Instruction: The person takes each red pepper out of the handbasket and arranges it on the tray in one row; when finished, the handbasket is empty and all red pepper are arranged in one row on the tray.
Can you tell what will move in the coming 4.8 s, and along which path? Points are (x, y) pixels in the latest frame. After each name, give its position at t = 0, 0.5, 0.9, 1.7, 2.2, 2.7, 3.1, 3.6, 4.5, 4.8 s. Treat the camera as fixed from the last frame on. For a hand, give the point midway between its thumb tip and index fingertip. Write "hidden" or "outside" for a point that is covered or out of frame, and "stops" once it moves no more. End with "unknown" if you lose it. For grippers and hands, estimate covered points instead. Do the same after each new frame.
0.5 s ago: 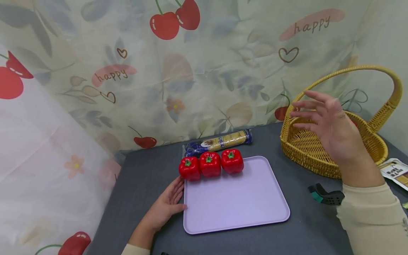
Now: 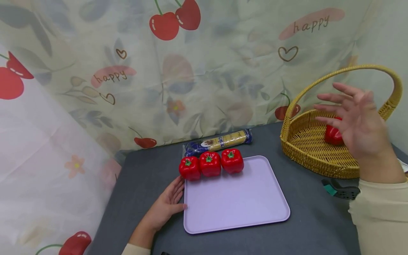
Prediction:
red bell pepper: (337, 132) (337, 132) (337, 132) (339, 130) (325, 133) (318, 134) (309, 140) (312, 140) (322, 124) (318, 120)
right hand: (338, 89) (354, 90) (354, 99) (341, 115) (329, 126) (320, 132) (315, 138) (313, 134) (319, 117) (314, 114)

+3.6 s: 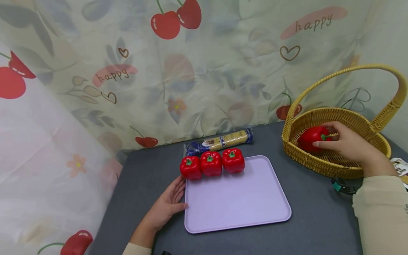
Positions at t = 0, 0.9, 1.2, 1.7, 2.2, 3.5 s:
red bell pepper: (314, 140) (324, 124) (320, 120) (308, 117) (291, 120) (257, 155)
right hand: (314, 134) (321, 117) (317, 114) (307, 113) (291, 120) (256, 151)

